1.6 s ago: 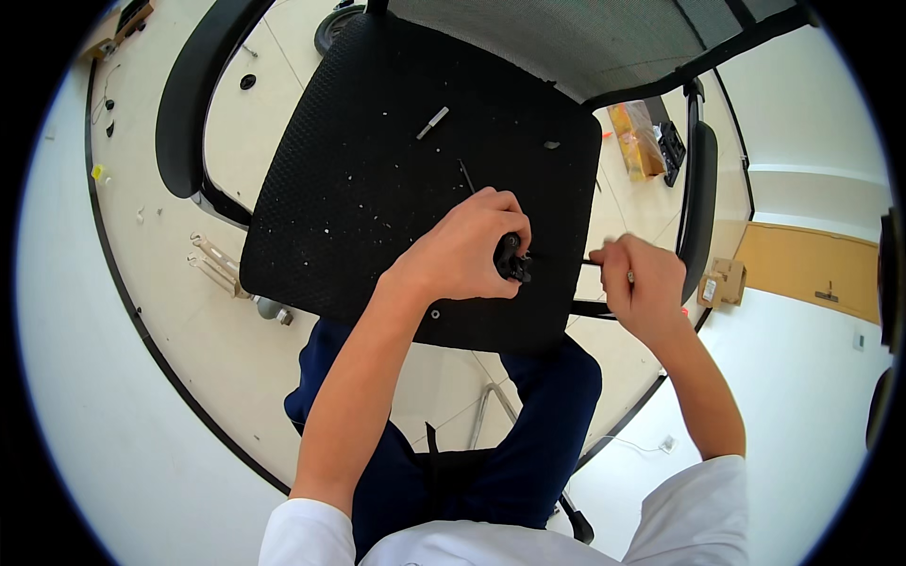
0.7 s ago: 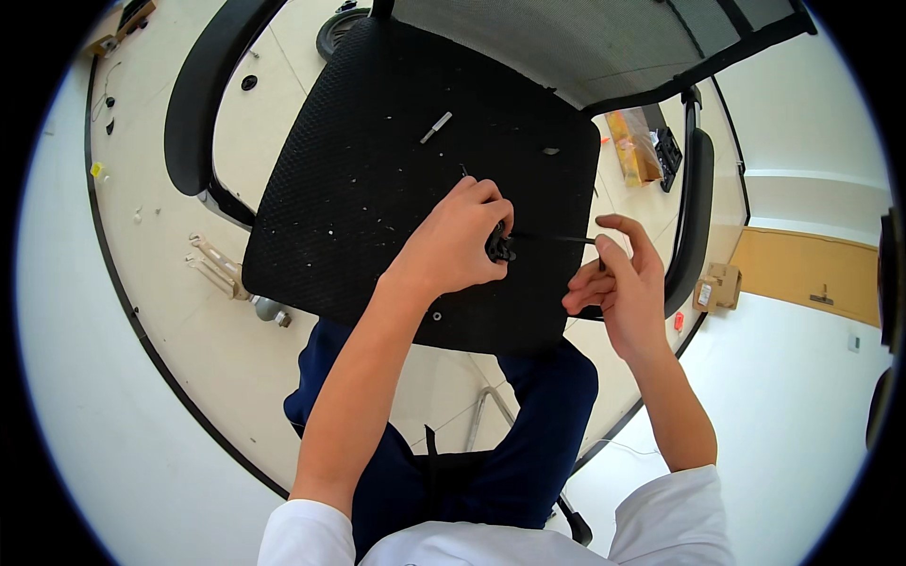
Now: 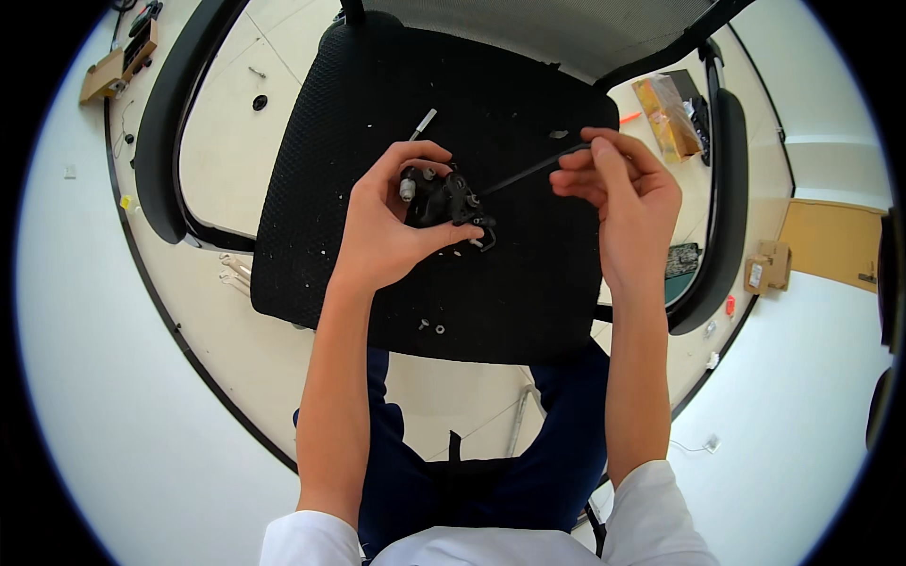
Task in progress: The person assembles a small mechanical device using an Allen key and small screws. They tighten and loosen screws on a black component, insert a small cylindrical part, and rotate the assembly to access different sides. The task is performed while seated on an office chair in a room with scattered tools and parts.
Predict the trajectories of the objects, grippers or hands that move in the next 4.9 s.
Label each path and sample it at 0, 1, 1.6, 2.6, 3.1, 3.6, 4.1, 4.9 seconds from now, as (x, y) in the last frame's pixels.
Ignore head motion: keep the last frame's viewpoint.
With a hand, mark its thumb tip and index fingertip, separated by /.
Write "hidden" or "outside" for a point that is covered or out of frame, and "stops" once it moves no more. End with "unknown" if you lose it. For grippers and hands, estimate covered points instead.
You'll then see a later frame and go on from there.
black brake caliper: (443, 202) (447, 233) (472, 236) (459, 234) (474, 221) (472, 216) (481, 191) (507, 180)
large black Allen key: (535, 170) (477, 294) (469, 268) (547, 258) (613, 187) (579, 158) (494, 158) (584, 171)
left hand: (478, 229)/(456, 165) (445, 247)/(450, 224) (481, 252)/(466, 230) (453, 247)/(465, 232) (486, 245)/(483, 212) (483, 227)/(477, 204) (481, 193)/(472, 179) (493, 183)/(498, 148)
right hand: (598, 141)/(582, 130) (512, 417)/(532, 404) (524, 421)/(540, 403) (577, 323)/(587, 325) (561, 182)/(562, 162) (581, 167)/(576, 149) (534, 200)/(562, 162) (523, 184)/(531, 163)

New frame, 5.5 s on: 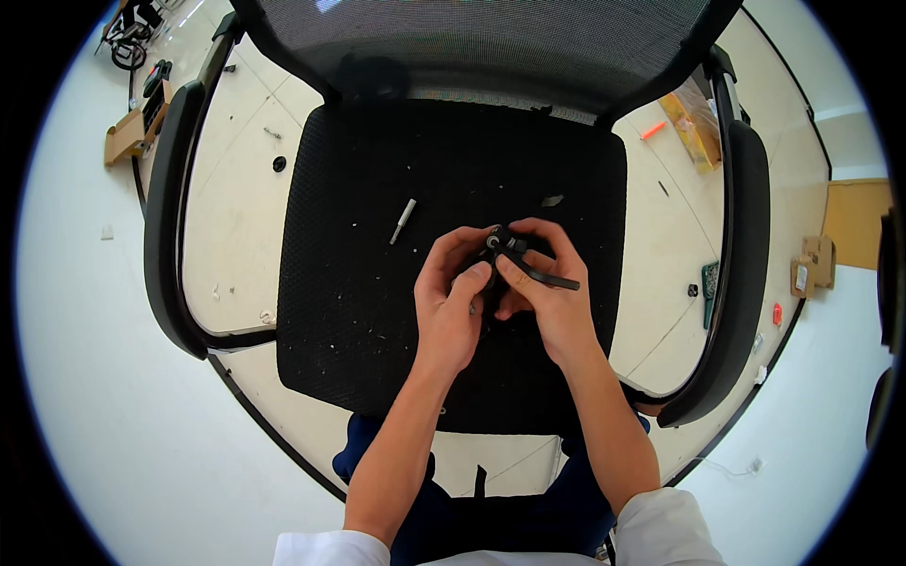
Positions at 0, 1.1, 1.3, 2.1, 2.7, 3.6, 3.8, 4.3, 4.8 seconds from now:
black brake caliper: (495, 262) (410, 274) (379, 265) (452, 284) (470, 273) (452, 266) (455, 260) (406, 269) (374, 263)
large black Allen key: (535, 273) (547, 290) (486, 280) stops
long silver bolt: (466, 338) (466, 338) (466, 338) (479, 300) (482, 287) (462, 292) (468, 293) (483, 297) (452, 293)
left hand: (481, 267)/(478, 231) (393, 264)/(413, 239) (365, 261)/(383, 232) (436, 286)/(451, 248) (456, 279)/(461, 244) (444, 278)/(446, 239) (449, 278)/(447, 239) (379, 259)/(403, 234) (353, 258)/(370, 230)
right hand: (501, 260)/(510, 235) (530, 274)/(530, 287) (523, 276)/(534, 270) (485, 310)/(486, 295) (489, 294)/(492, 282) (469, 293)/(475, 292) (467, 291)/(473, 297) (489, 303)/(489, 291) (432, 405)/(431, 395)

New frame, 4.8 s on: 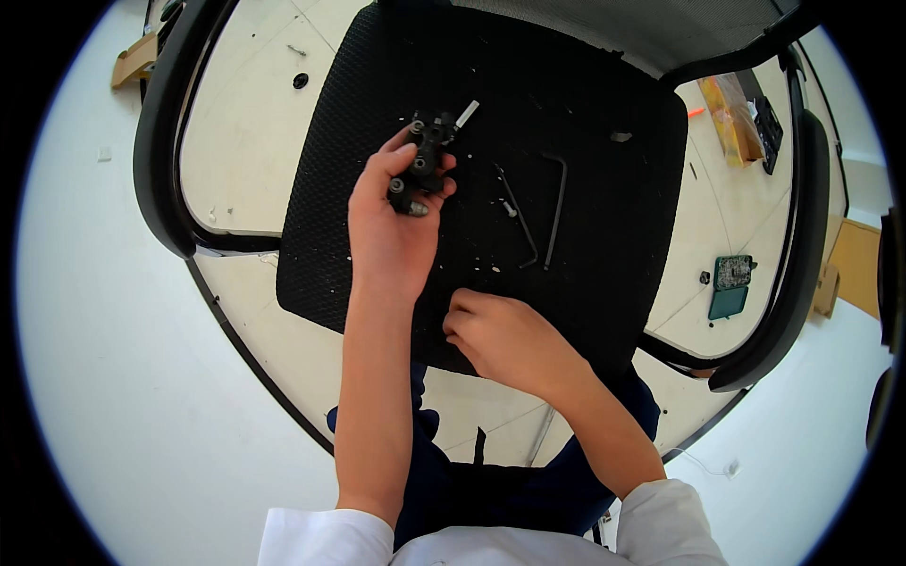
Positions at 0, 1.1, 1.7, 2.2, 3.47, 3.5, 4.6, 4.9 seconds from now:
black brake caliper: (422, 161) (539, 197) (535, 198) (534, 192) (529, 192) (529, 193) (510, 190) (509, 193)
large black Allen key: (558, 209) (558, 209) (558, 209) (558, 209) (558, 209) (558, 209) (617, 204) (615, 212)
short silver screw: hidden (553, 207) (547, 208) (549, 212) hidden hidden (523, 202) (523, 202)
left hand: (401, 148)/(420, 127) (530, 194)/(538, 172) (524, 200)/(536, 173) (529, 200)/(528, 166) (514, 196)/(523, 162) (514, 197)/(521, 162) (500, 184)/(508, 164) (501, 185)/(508, 165)
right hand: (455, 342)/(455, 331) (552, 219)/(555, 201) (550, 220)/(555, 209) (544, 223)/(553, 219) (540, 217)/(552, 222) (537, 217)/(549, 224) (593, 207)/(583, 193) (579, 215)/(573, 202)

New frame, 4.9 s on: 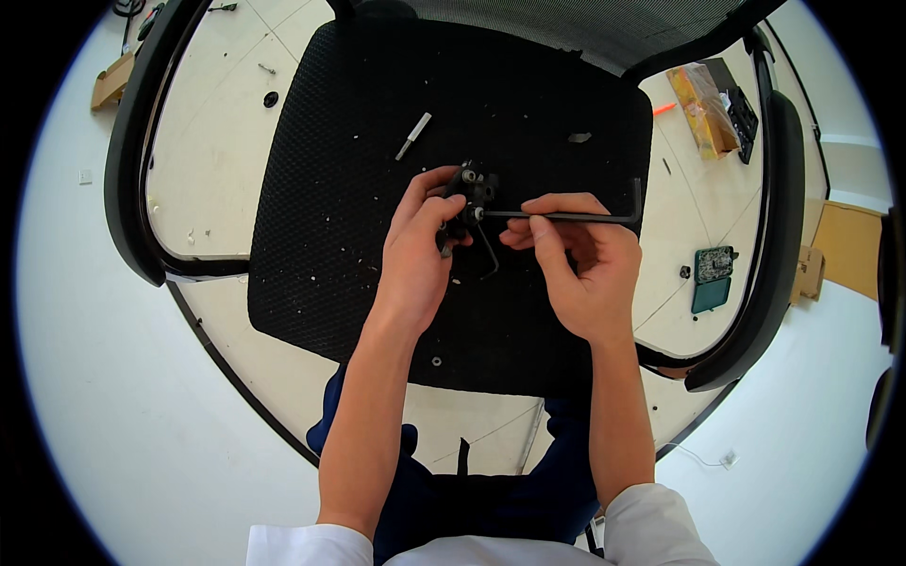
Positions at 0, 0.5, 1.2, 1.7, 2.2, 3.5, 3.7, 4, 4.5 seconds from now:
black brake caliper: (466, 204) (467, 201) (482, 210) (481, 208) (460, 190) (383, 176) (379, 179) (410, 184) (434, 186)
large black Allen key: (569, 216) (573, 227) (588, 220) (589, 219) (573, 231) (549, 222) (521, 199) stops
thin black Allen key: (487, 246) (487, 246) (487, 246) (487, 246) (487, 246) (487, 246) (487, 246) (476, 229) (511, 223)
short silver screw: (478, 212) (481, 209) (496, 217) (496, 215) (478, 203) (380, 179) (376, 181) (415, 191) (449, 201)
left hand: (455, 197)/(465, 175) (447, 197)/(468, 167) (455, 196)/(487, 171) (453, 196)/(481, 172) (437, 183)/(454, 153) (368, 160)/(384, 139) (360, 161)/(381, 141) (381, 178)/(409, 143) (420, 187)/(425, 153)
right hand: (534, 221)/(528, 209) (524, 214)/(527, 206) (530, 218)/(524, 211) (537, 215)/(534, 205) (507, 215)/(511, 211) (559, 205)/(566, 205) (508, 228)/(514, 220) (494, 240)/(502, 234) (524, 238)/(527, 230)

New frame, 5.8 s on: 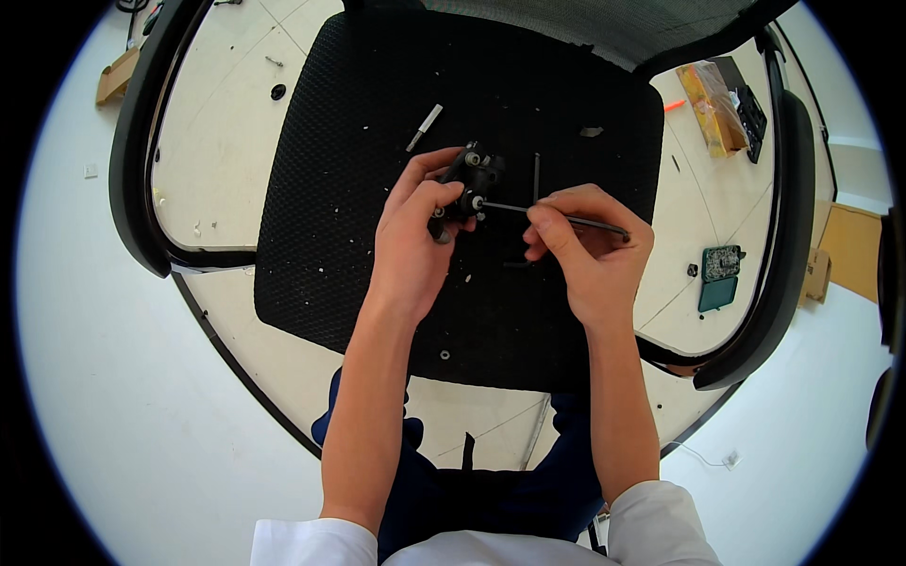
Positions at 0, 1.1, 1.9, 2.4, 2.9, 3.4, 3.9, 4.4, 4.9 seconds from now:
black brake caliper: (466, 190) (499, 201) (507, 194) (501, 194) (492, 189) (443, 166) (393, 160) (448, 177) (482, 177)
thin black Allen key: (558, 216) (587, 234) (608, 204) (611, 201) (605, 212) (637, 184) (574, 159) stops
long silver bolt: (480, 216) (480, 216) (480, 216) (480, 216) (480, 216) (480, 216) (480, 216) (527, 185) (531, 182)
short silver screw: (478, 202) (512, 213) (534, 204) (534, 203) (525, 195) (468, 177) (453, 181) (438, 184) (443, 173)
left hand: (449, 183)/(466, 155) (486, 195)/(503, 171) (486, 192)/(498, 152) (496, 201)/(481, 148) (479, 191)/(468, 141) (417, 167)/(412, 123) (362, 144)/(413, 135) (425, 162)/(456, 150) (498, 186)/(497, 157)
right hand: (535, 215)/(537, 201) (527, 223)/(532, 216) (564, 193)/(557, 197) (564, 190)/(557, 192) (553, 199)/(549, 201) (594, 171)/(584, 187) (491, 228)/(501, 208) (530, 200)/(531, 175) (531, 200)/(533, 182)

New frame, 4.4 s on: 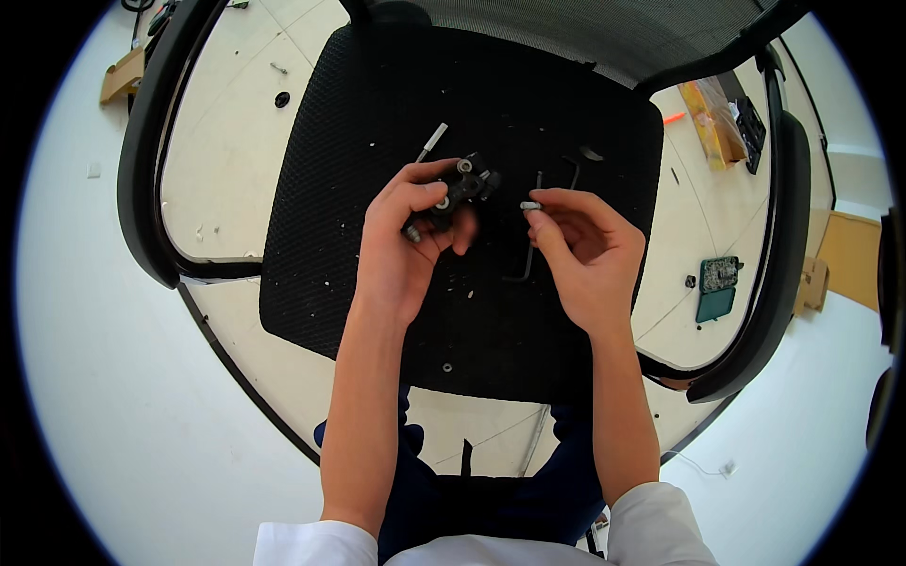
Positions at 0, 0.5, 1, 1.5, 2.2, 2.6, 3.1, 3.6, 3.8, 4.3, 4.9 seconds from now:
black brake caliper: (453, 195) (486, 196) (496, 196) (474, 183) (446, 190) (468, 198) (502, 209) (526, 206) (525, 203) (532, 215) (532, 225)
long silver bolt: (529, 207) (532, 204) (531, 192) (515, 169) (487, 173) (493, 197) (524, 201) (554, 206) (551, 195) (553, 195) (544, 195)
short silver screw: (443, 202) (448, 191) (454, 181) (459, 170) (422, 172) (460, 215) (492, 218) (523, 223) (536, 225) (521, 218) (511, 232)
small silver nut: (447, 366) (447, 366) (447, 366) (447, 366) hidden hidden (517, 249) (555, 207) (554, 195) (556, 194) (547, 194)
left hand: (431, 182)/(460, 169) (502, 205)/(500, 176) (519, 211)/(510, 173) (447, 154)/(493, 166) (406, 161)/(465, 172) (445, 193)/(466, 170) (505, 220)/(504, 179) (527, 205)/(526, 175) (510, 189)/(518, 166) (509, 179)/(548, 192) (513, 184)/(544, 212)
right hand: (532, 219)/(534, 195) (532, 219)/(535, 201) (533, 201)/(542, 215) (536, 218)/(545, 240) (444, 367)/(444, 350) (499, 314)/(489, 301) (537, 217)/(523, 221) (547, 217)/(545, 208) (554, 208)/(545, 201) (565, 211)/(568, 174) (512, 257)/(546, 207)

